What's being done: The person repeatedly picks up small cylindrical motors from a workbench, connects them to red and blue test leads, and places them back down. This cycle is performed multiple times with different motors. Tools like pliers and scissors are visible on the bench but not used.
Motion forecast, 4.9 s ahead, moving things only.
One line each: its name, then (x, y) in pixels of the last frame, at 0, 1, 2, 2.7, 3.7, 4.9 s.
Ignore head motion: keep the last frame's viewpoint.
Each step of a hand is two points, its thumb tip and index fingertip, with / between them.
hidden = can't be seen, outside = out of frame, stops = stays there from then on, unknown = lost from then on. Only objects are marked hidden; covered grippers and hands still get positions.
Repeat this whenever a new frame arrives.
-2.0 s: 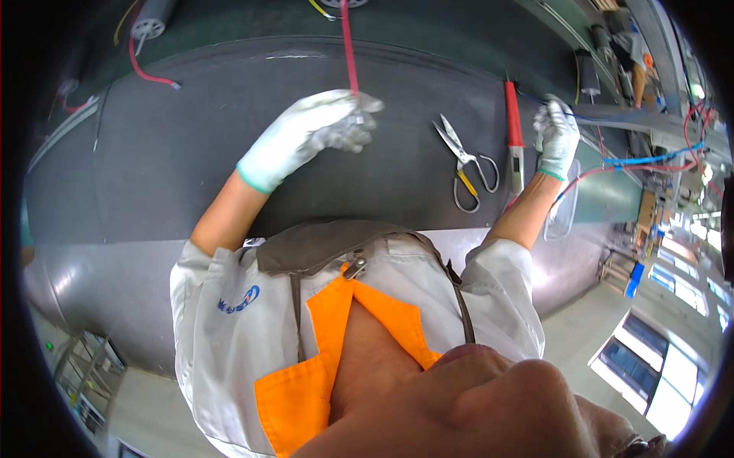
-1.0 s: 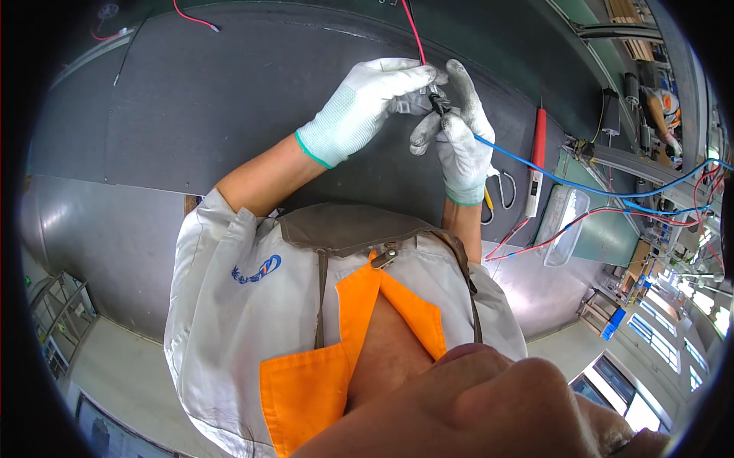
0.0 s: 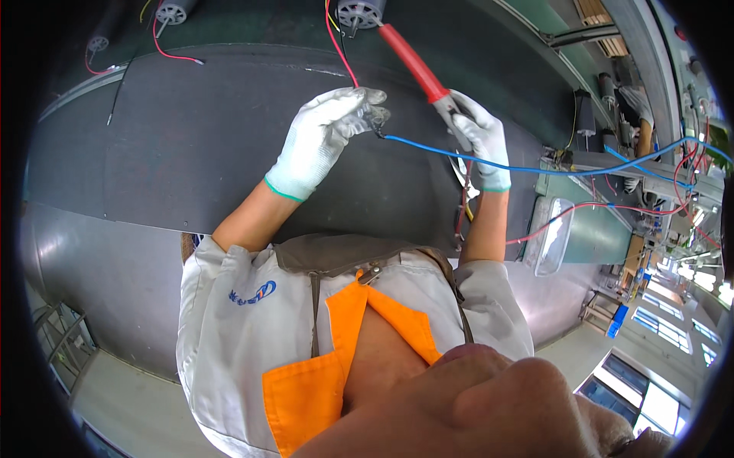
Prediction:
red and white test probe: (434, 92) (524, 181) stops
blue test lead with black clip: (388, 136) (424, 143) (544, 174) stops
red and black motor wires: (342, 55) outside (258, 25) stops
grey cylindrical motor with wires: (585, 114) (585, 114) (569, 95) (491, 100) (338, 163) (351, 200)
left hand: (350, 96)/(369, 91) (313, 66)/(312, 63) (472, 199)/(482, 188) (453, 84)/(465, 64) (300, 107)/(268, 140) (340, 142)/(298, 167)
right hand: (457, 119)/(454, 98) (464, 163)/(443, 142) (560, 109)/(581, 113) (459, 122)/(492, 106) (312, 242)/(294, 218) (590, 220)/(587, 209)

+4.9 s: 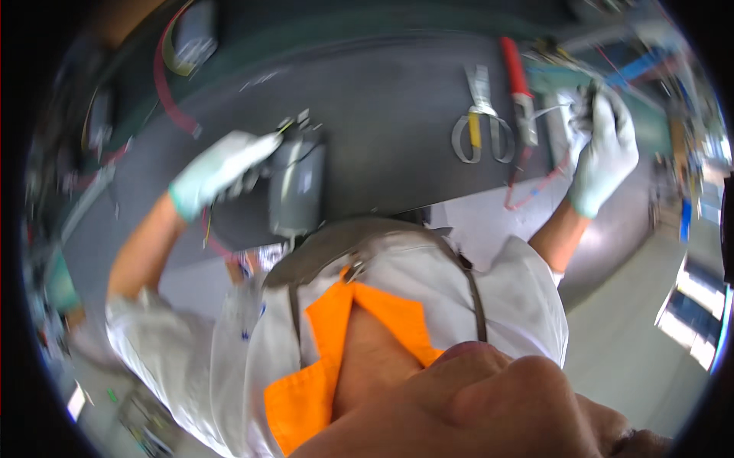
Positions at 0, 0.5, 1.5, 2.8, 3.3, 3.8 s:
yellow-handled scissors: (481, 112) (481, 112) (481, 112) (481, 112) (487, 113) (476, 147)
grey cylindrical motor with wires: (297, 183) (235, 226) (274, 200) (298, 189) (330, 189) (302, 193)
white cable tie: (553, 109) (273, 168) (327, 139) (349, 134) (349, 78) (326, 96)
left hand: (278, 136)/(259, 174) (260, 136)/(265, 171) (310, 126)/(315, 119) (330, 162)/(328, 152) (333, 130)/(339, 109) (319, 74)/(339, 86)
right hand: (597, 97)/(588, 86) (305, 175)/(291, 163) (323, 124)/(309, 110) (345, 95)/(334, 107) (479, 145)/(494, 129) (461, 187)/(470, 151)

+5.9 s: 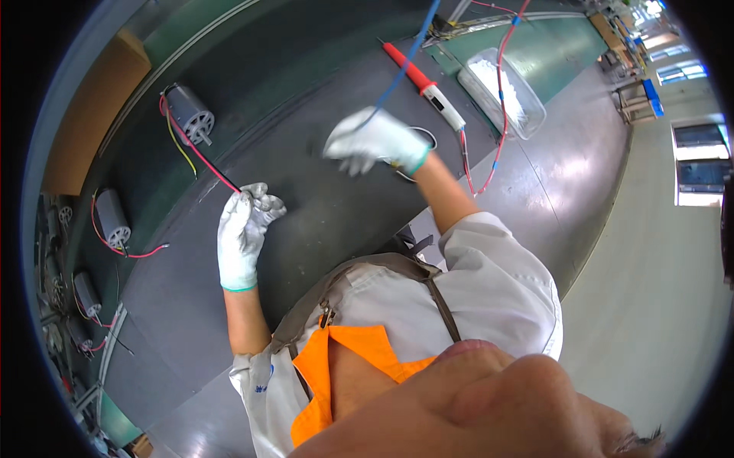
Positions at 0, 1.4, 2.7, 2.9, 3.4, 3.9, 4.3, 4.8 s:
red and white test probe: (425, 87) (425, 87) (377, 84) (432, 80) (449, 85) stops
blue test lead with black clip: (350, 132) (318, 144) (289, 174) (296, 161) (400, 70) stops
grey cylindrical motor with wires: (188, 113) (175, 145) (159, 141) (160, 142) (159, 153) stops
grey cylindrical motor with wires: hidden hidden outside outside outside outside outside (280, 130)
left hand: (240, 197)/(258, 184) (243, 176)/(261, 158) (238, 179)/(253, 164) (240, 169)/(258, 158) (216, 240)/(194, 232) (390, 164)/(393, 135) (386, 146)/(388, 127) (284, 110)/(259, 91)
right hand: (336, 147)/(336, 151) (278, 171)/(267, 141) (388, 101)/(373, 77) (407, 125)/(400, 89) (380, 123)/(380, 118) outside (389, 6)/outside (314, 163)/(302, 120)

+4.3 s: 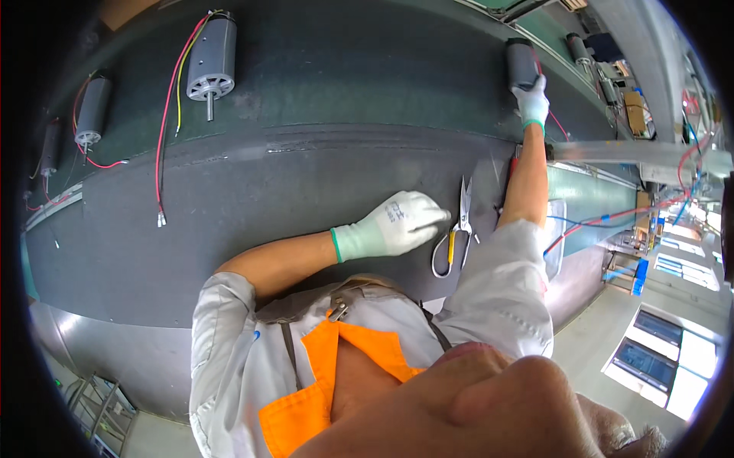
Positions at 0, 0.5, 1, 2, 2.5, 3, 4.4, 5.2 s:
grey cylindrical motor with wires: (522, 65) (367, 168) (278, 298) (294, 281) (321, 306) (279, 312) (307, 297) (309, 294)
white cable tie: hidden hidden hidden hidden (571, 242) (274, 258) (339, 230) (344, 243)
left hand: (430, 230)/(445, 215) (369, 126)/(361, 85) (238, 204)/(247, 200) (261, 205)/(258, 214) (294, 230)/(270, 250) (268, 235)/(254, 267) (319, 241)/(321, 207) (326, 252)/(325, 249)
right hand: (516, 86)/(543, 76) (360, 206)/(379, 152) (297, 255)/(302, 248) (539, 203)/(541, 201) (583, 249)/(585, 237) (304, 285)/(286, 276) (357, 225)/(349, 218) (377, 231)/(358, 232)

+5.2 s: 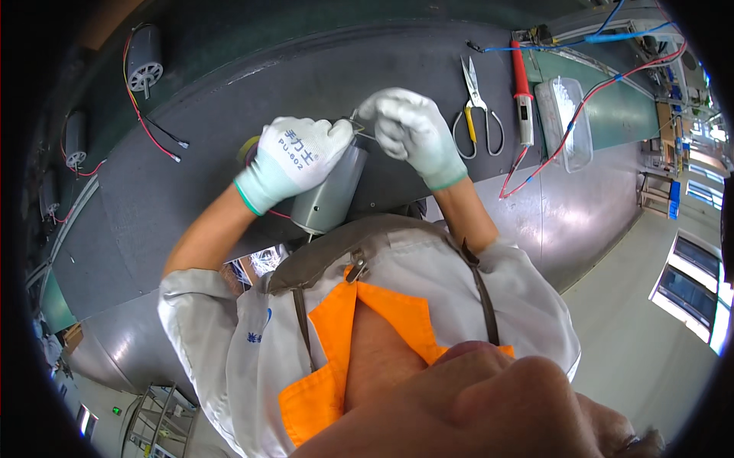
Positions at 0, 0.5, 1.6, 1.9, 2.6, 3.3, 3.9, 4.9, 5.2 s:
yellow-handled scissors: (475, 104) (475, 104) (406, 135) (453, 122) (467, 128) stops
blue test lead with black clip: (485, 49) (485, 49) (485, 49) (485, 49) (485, 49) (376, 109) (403, 91) (339, 93) (341, 95)
grey cylindrical motor with wires: (330, 187) (331, 188) (335, 183) (325, 189) outside outside (269, 3) outside outside
white cable tie: (354, 118) (381, 84) (331, 93) hidden hidden hidden hidden hidden hidden
left hand: (341, 139)/(339, 136) (337, 145)/(340, 122) (310, 64)/(334, 67) (245, 243)/(249, 193) (240, 39)/(250, 30) (309, 89)/(329, 93) (306, 65)/(333, 61) (290, 72)/(314, 67) (294, 71)/(318, 67)
right hand: (384, 97)/(366, 105) (428, 77)/(424, 67) (409, 166)/(413, 126) (432, 146)/(436, 133) (434, 57)/(435, 38) (360, 125)/(348, 127) (372, 88)/(360, 59) (394, 95)/(396, 57) (515, 105)/(528, 91)

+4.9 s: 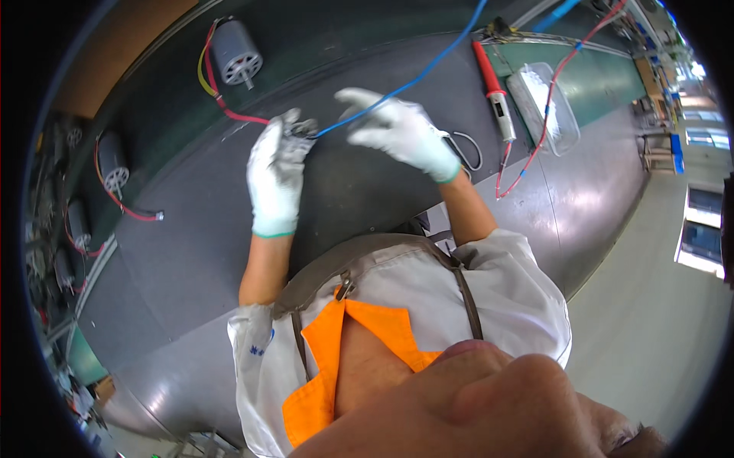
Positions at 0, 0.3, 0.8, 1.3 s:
red and white test probe: (494, 92) (492, 88) (321, 83) (443, 60)
grey cylindrical motor with wires: (235, 53) (237, 47) (209, 64) (207, 58)
left hand: (268, 125)/(289, 115) (271, 123)/(291, 114) (257, 137)/(277, 122) (266, 132)/(285, 125)
right hand: (367, 126)/(361, 89) (492, 104)/(501, 86) (350, 86)/(329, 67) (453, 88)/(451, 58)

